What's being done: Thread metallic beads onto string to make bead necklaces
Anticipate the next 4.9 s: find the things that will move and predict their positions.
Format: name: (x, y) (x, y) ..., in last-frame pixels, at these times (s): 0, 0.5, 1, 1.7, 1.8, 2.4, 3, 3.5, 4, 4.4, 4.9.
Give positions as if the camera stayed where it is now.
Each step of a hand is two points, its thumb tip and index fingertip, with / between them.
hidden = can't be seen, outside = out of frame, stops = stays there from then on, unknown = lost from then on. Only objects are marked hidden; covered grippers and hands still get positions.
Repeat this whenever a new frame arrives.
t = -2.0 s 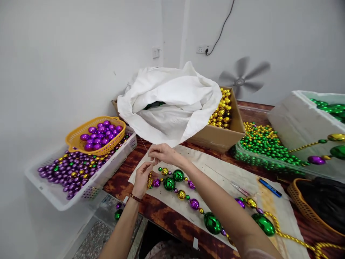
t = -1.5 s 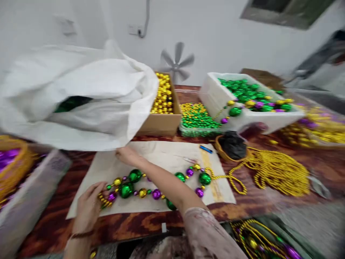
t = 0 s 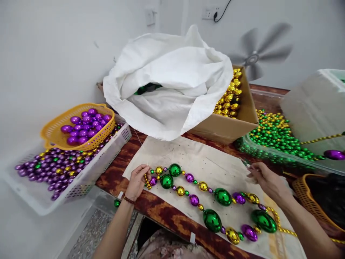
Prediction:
green, purple and gold bead necklace: (198, 198) (189, 196) (190, 197) (198, 199) (197, 197) (195, 202) (197, 201) stops
small pink thread snips: (247, 166) (151, 150) (151, 150) (255, 184) (266, 188) stops
left hand: (150, 168)/(149, 170) (150, 168)/(151, 171) (150, 168)/(151, 171) (157, 165)/(156, 165) (157, 165)/(156, 165) (152, 167)/(152, 166) (154, 165)/(153, 166) (150, 165)/(150, 164) (151, 166)/(152, 165) (153, 165)/(156, 164) (153, 163)/(151, 161)
right hand: (247, 169)/(248, 170) (152, 153)/(157, 155) (151, 153)/(153, 156) (231, 171)/(229, 171) (207, 167)/(203, 169) (154, 164)/(156, 168) (148, 143)/(143, 142) (155, 165)/(154, 169) (151, 164)/(149, 167) (153, 167)/(151, 172) (153, 169)/(151, 173)

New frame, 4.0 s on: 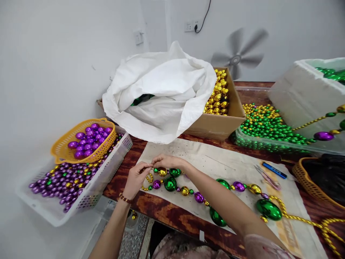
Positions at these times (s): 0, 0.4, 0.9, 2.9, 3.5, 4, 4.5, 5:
green, purple and gold bead necklace: (199, 196) (200, 196) (200, 195) hidden (187, 196) (225, 193) hidden hidden
left hand: (153, 169)/(154, 168) (154, 168)/(157, 166) (154, 165)/(153, 164) (139, 173)/(146, 177) (147, 147)/(147, 154) unknown

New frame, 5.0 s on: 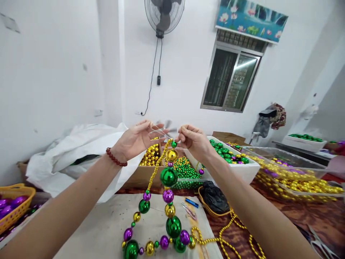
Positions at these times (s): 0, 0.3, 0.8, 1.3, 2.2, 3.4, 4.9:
green, purple and gold bead necklace: (166, 201) (174, 206) (176, 187) (166, 212) (168, 206) (174, 184) (172, 201)
left hand: (154, 123)/(150, 128) (161, 132)/(155, 140) (167, 98)/(164, 104) (160, 136)/(156, 141) (167, 144)/(166, 150) (201, 108)/(197, 106) (178, 144)/(177, 144)
right hand: (179, 127)/(180, 133) (178, 139)/(178, 145) (193, 96)/(198, 104) (170, 143)/(173, 151) (168, 141)/(173, 152) (188, 90)/(188, 98) (170, 137)/(174, 142)

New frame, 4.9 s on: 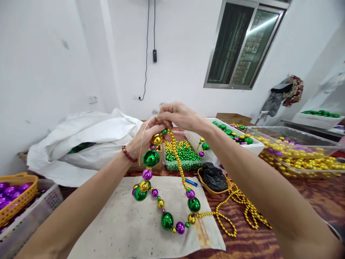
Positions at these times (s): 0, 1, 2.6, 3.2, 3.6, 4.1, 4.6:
green, purple and gold bead necklace: (162, 186) (146, 204) (160, 205) (142, 214) stops
left hand: (169, 126)/(169, 126) (144, 171)/(141, 176) (150, 205)/(147, 202) (144, 207)/(142, 210) (143, 205)/(142, 208) (144, 201)/(141, 202) (144, 201)/(141, 203)
right hand: (159, 118)/(164, 124) (147, 162)/(146, 167) (145, 216)/(143, 220) (147, 196)/(149, 204) (149, 198)/(147, 204) (149, 197)/(148, 201) (143, 199)/(141, 202)

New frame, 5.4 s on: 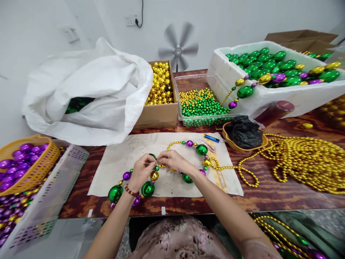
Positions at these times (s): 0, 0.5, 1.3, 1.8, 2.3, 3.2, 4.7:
right hand: (159, 161)/(157, 164) (167, 154)/(166, 155) (175, 154)/(177, 155) (144, 142)/(143, 143) (160, 161)/(158, 164) (154, 162)/(152, 164) (163, 150)/(164, 152)

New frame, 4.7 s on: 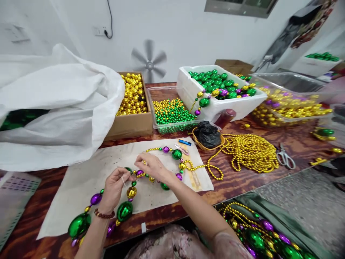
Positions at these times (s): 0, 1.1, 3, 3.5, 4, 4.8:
green, purple and gold bead necklace: (134, 186) (133, 187) (135, 185) (135, 185) (135, 185) (131, 193)
small pink thread snips: (183, 150) (162, 154) (179, 161) hidden hidden (191, 165)
blue lighter: (185, 142) (185, 142) (185, 142) (185, 142) (182, 141) (140, 180)
left hand: (131, 174)/(129, 175) (127, 164)/(125, 167) outside unknown
right hand: (140, 162)/(140, 163) (168, 155)/(164, 153) (186, 157)/(185, 157) (192, 158)/(192, 156) (180, 143)/(181, 140) (140, 186)/(139, 188)

